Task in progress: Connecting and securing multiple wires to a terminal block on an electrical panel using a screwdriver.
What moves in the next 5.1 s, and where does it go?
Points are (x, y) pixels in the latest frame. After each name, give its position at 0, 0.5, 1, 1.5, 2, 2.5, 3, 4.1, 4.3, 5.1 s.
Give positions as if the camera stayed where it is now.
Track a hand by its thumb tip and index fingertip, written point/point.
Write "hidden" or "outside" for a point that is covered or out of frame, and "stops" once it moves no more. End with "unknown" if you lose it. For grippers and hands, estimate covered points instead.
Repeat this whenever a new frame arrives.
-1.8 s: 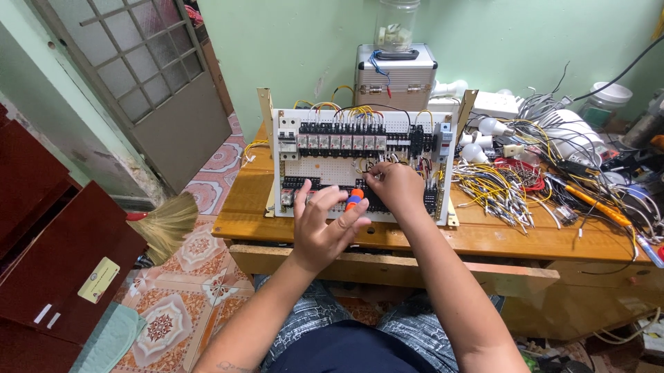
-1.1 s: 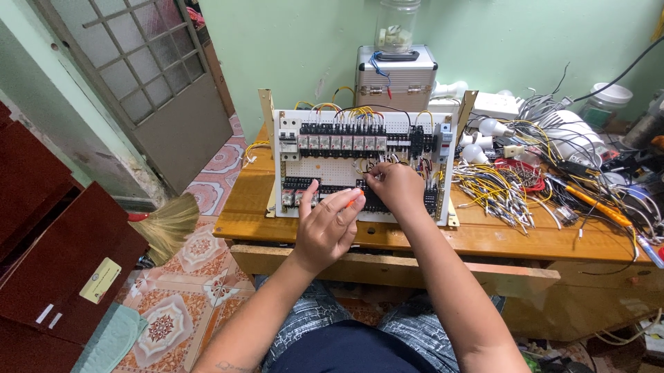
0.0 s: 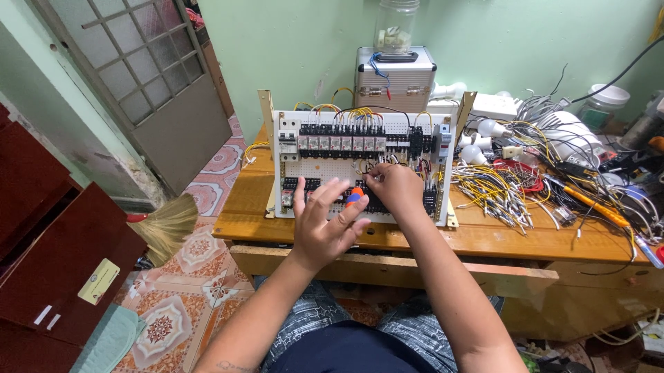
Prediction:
orange and blue screwdriver: (354, 198) (355, 198) (353, 197) (353, 197) (358, 204) (353, 199) (352, 196) (371, 206) (369, 204) (364, 196)
left hand: (363, 218)/(368, 200) (363, 217)/(368, 202) (360, 211)/(369, 198) (362, 213)/(371, 194) (362, 212)/(369, 192) (361, 217)/(367, 201) (361, 213)/(366, 196) (372, 217)/(395, 198) (376, 211)/(382, 200) (383, 219)/(377, 187)

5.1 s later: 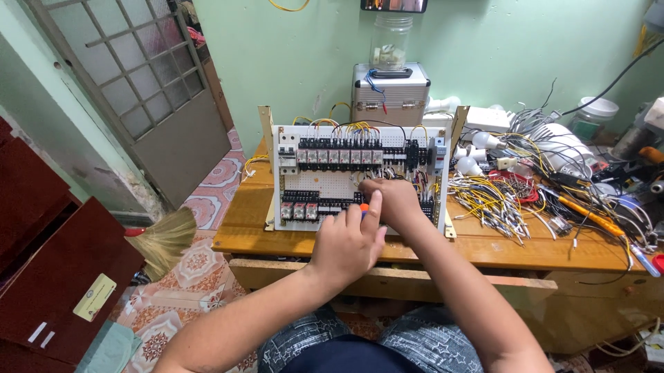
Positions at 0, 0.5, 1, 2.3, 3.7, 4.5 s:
orange and blue screwdriver: (364, 207) (365, 212) hidden (305, 255) (324, 311) (325, 295)
short yellow wire: hidden hidden hidden (377, 231) (359, 296) hidden
left hand: (383, 230)/(377, 198) (379, 229)/(379, 207) (380, 224)/(378, 192) (309, 260)/(301, 244) (355, 281)/(353, 289) (353, 282)/(355, 276)
right hand: (364, 196)/(367, 194) (371, 192)/(360, 190) (371, 196)/(361, 191) (396, 237)/(389, 239) (380, 327)/(379, 325) (354, 292)/(359, 282)

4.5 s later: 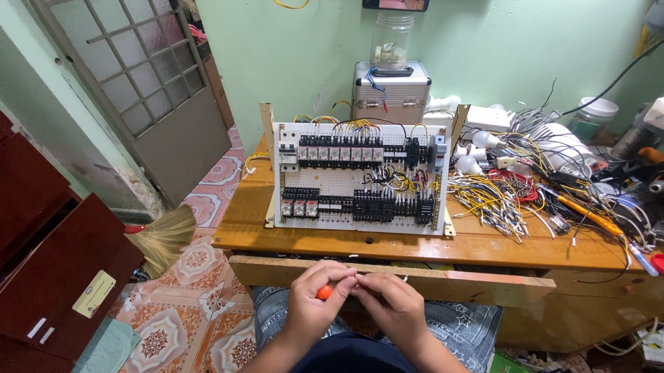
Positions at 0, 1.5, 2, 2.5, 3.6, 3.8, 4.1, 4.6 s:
orange and blue screwdriver: (325, 293) (325, 323) (320, 301) (309, 283) (334, 217) (333, 213) (331, 201) (346, 193)
short yellow wire: hidden (364, 299) (349, 282) hidden hidden hidden hidden hidden
left hand: (353, 280)/(355, 274) (331, 298)/(340, 302) (310, 266)/(320, 266) (311, 247)/(317, 235) (342, 217)/(333, 218) (340, 210)/(331, 213) (340, 200)/(333, 201) (366, 186)/(358, 186)
right hand: (354, 290)/(358, 281) (389, 282)/(382, 283) (388, 289)/(375, 289) (459, 231)/(452, 226) (370, 202)/(362, 193) (365, 196)/(361, 180) (365, 196)/(365, 193) (369, 200)/(369, 196)

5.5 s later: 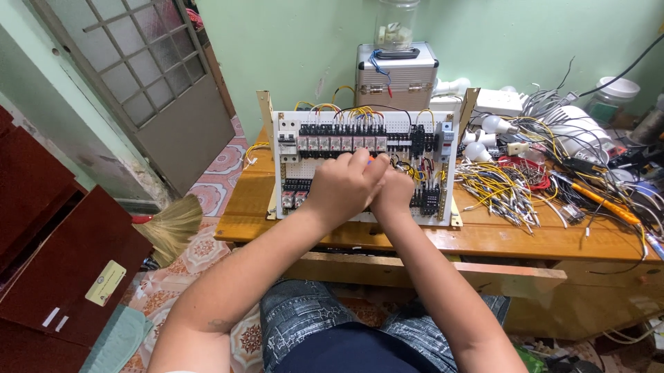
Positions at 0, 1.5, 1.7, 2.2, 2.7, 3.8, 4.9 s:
orange and blue screwdriver: (370, 162) (366, 170) (338, 178) (327, 194) (340, 198) (385, 210) (379, 198)
black wire with white ends: hidden (389, 161) (389, 164) (401, 151) (388, 157) (389, 177) hidden
left hand: (383, 172)/(378, 162) (368, 181)/(370, 156) (340, 189)/(333, 173) (330, 200)/(323, 189) (339, 206)/(335, 194) (388, 218)/(393, 217) (401, 207)/(390, 178)
right hand: (373, 180)/(376, 182) (386, 165)/(385, 163) (394, 162)/(392, 162) (419, 133)/(417, 134) (403, 150)/(399, 151) (389, 187)/(386, 179) (392, 178)/(399, 176)

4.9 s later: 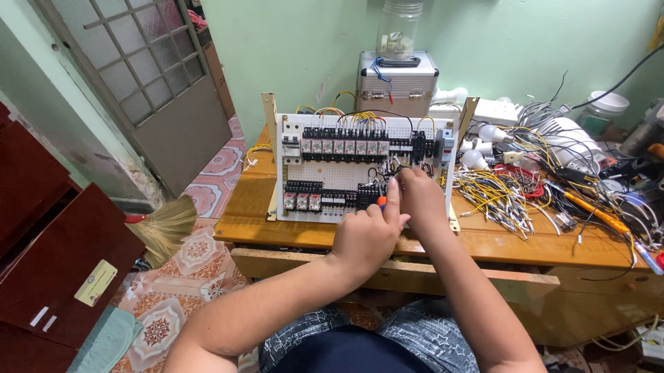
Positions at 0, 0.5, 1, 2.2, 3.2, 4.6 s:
orange and blue screwdriver: (382, 203) (384, 199) hidden (380, 204) hidden (349, 295)
left hand: (403, 213)/(394, 184) (403, 212)/(397, 181) (395, 215)/(405, 179) (388, 223)/(388, 202) (407, 219)/(413, 184) (370, 291)/(371, 289)
right hand: (393, 184)/(400, 183) (391, 178)/(398, 178) (396, 174)/(399, 171) (391, 182)/(389, 175) (377, 177)/(381, 178) (375, 286)/(373, 284)

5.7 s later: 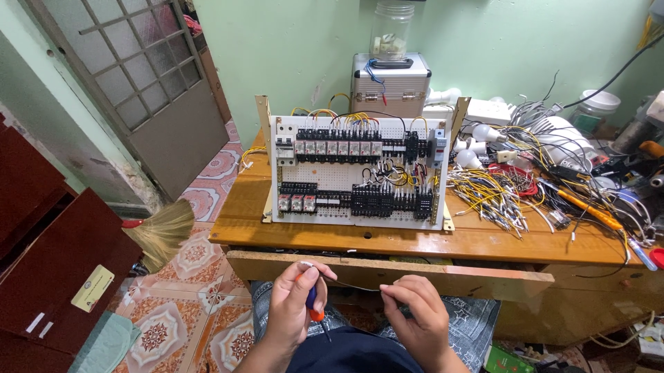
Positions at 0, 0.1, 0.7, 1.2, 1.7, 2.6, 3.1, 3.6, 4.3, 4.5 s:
orange and blue screwdriver: (312, 304) (315, 306) (305, 301) (297, 294) (317, 310) (312, 318) (310, 309) (293, 296) (316, 289) (320, 292)
black wire with white ends: (351, 286) (354, 288) (344, 289) (341, 292) (335, 309) (356, 300) (353, 303) (349, 295) (358, 274) (367, 268)
left hand: (315, 270)/(328, 274) (316, 272)/(328, 277) (314, 282)/(322, 284) (315, 282)/(323, 283) (326, 278)/(317, 283) (320, 285)/(332, 287) (322, 294)/(325, 293) (315, 279)/(313, 281) (322, 259)/(324, 266) (327, 257)/(330, 262)
right hand: (384, 292)/(384, 288) (385, 294)/(384, 289) (372, 313)/(366, 301) (364, 318)/(357, 309) (353, 342)/(347, 338) (387, 321)/(384, 312) (387, 325)/(384, 317) (382, 318)/(379, 308) (396, 293)/(395, 285) (399, 280)/(398, 274)

